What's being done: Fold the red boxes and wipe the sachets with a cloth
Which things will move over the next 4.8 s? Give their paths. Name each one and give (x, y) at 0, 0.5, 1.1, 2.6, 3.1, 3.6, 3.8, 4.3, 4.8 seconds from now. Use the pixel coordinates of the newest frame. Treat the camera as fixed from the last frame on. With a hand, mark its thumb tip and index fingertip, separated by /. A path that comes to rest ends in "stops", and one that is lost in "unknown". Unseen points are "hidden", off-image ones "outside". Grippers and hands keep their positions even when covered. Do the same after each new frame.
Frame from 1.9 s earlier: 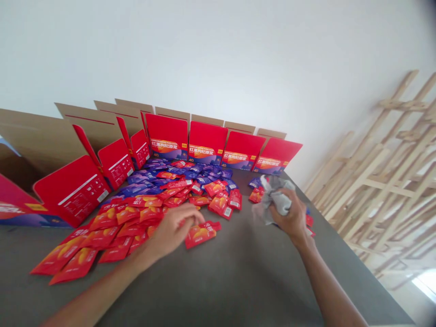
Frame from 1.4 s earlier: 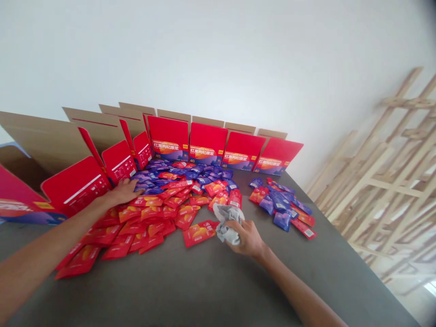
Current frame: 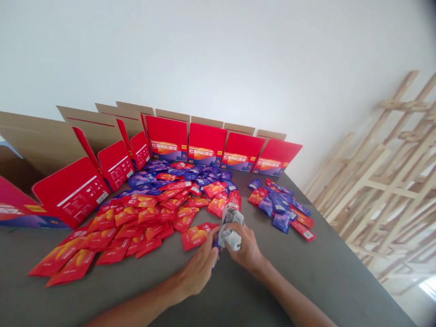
grey cloth: (231, 230) (239, 223) (229, 233) (287, 211) (266, 208) (257, 210) (238, 219) (219, 239) (247, 222)
purple sachet: (217, 240) (213, 225) (218, 225) hidden hidden hidden hidden hidden hidden
purple sachet: hidden hidden hidden hidden (161, 185) (158, 183) (213, 216) (209, 222) (219, 235)
left hand: (215, 244)/(219, 230) (219, 232)/(221, 229) (214, 235)/(219, 227) (178, 203)/(186, 204) (170, 183)/(163, 182) (169, 192)/(172, 187) (203, 229)/(208, 216) (209, 234)/(211, 209) (228, 244)/(221, 222)
right hand: (227, 241)/(224, 232) (236, 235)/(235, 227) (228, 243)/(222, 233) (288, 191)/(294, 187) (276, 205)/(281, 201) (270, 207)/(273, 206) (246, 221)/(249, 217) (215, 240)/(217, 235) (251, 214)/(253, 210)

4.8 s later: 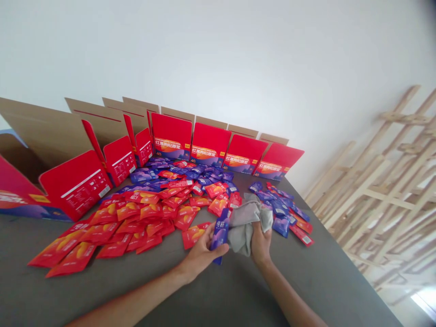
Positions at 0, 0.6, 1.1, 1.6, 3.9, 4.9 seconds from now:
grey cloth: (248, 223) (223, 233) (245, 221) (237, 243) (229, 230) (238, 234)
purple sachet: (220, 235) (220, 219) (224, 239) (222, 224) hidden hidden
left hand: (229, 245)/(222, 223) (217, 229)/(217, 214) (220, 235)/(224, 224) (216, 230)/(219, 216) unknown
right hand: (252, 216)/(254, 212) (217, 246)/(216, 237) (238, 222)/(239, 217) (232, 232)/(230, 223) (227, 243)/(223, 233) (234, 236)/(237, 233)

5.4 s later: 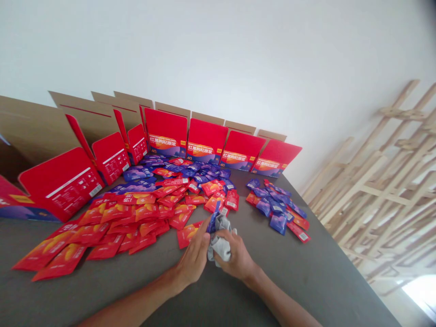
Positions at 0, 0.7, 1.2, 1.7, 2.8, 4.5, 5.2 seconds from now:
grey cloth: (219, 242) (246, 224) (218, 244) (233, 231) (285, 207) (229, 225) (217, 240)
purple sachet: (213, 221) (216, 235) (210, 221) (215, 230) hidden hidden hidden
purple sachet: hidden hidden hidden hidden hidden (195, 205) (213, 215)
left hand: (206, 233)/(210, 220) (222, 235)/(219, 224) (209, 220)/(213, 212) (213, 227)/(219, 218) (216, 232)/(223, 225) (192, 207)/(194, 204) (204, 221)/(210, 213)
right hand: (214, 253)/(211, 242) (246, 224)/(249, 221) (213, 254)/(207, 242) (228, 230)/(228, 223) (274, 185)/(277, 182) (226, 237)/(224, 231) (211, 251)/(205, 238)

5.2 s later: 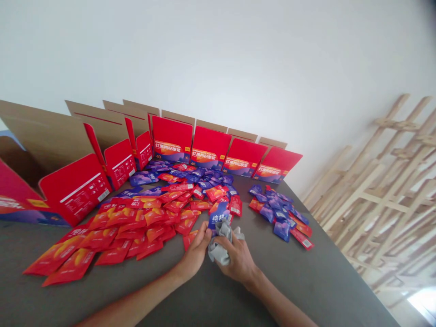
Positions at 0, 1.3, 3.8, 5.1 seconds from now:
grey cloth: (223, 245) (226, 246) (278, 209) (233, 226)
left hand: (211, 227)/(215, 219) (214, 242)/(211, 228) (218, 239)/(224, 229) (139, 172)/(130, 174)
right hand: (217, 257)/(210, 243) (221, 240)/(221, 238) (275, 183)/(279, 182) (229, 236)/(225, 227)

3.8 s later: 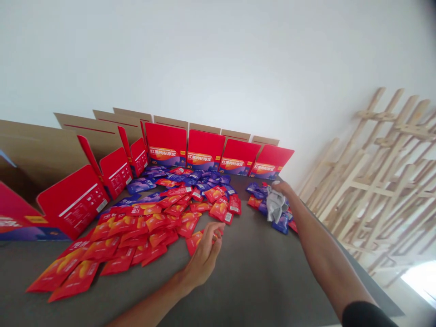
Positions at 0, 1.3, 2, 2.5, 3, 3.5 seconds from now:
grey cloth: (275, 204) (233, 224) (227, 235) (222, 249) (245, 224) (228, 235)
purple sachet: hidden (131, 177) (219, 260) (209, 249) (228, 251) (220, 255)
left hand: (221, 238)/(225, 228) (137, 179)/(128, 183) (218, 224)/(232, 231) (212, 223)/(218, 220) (224, 227)/(230, 229) (221, 225)/(221, 225)
right hand: (271, 179)/(274, 179) (231, 235)/(226, 226) (221, 249)/(216, 238) (215, 264)/(209, 254) (241, 230)/(242, 226) (225, 251)/(218, 244)

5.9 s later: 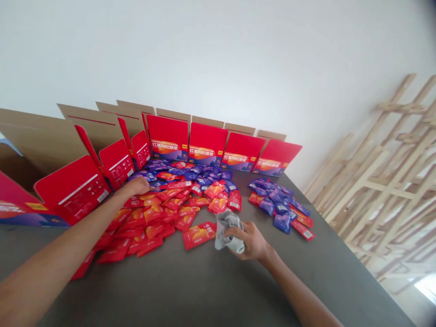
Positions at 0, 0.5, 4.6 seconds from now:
grey cloth: (229, 232) (231, 226) (286, 201)
purple sachet: (163, 187) (171, 184) hidden
right hand: (229, 245)/(223, 238) (230, 237)/(229, 231) (281, 180)/(283, 182)

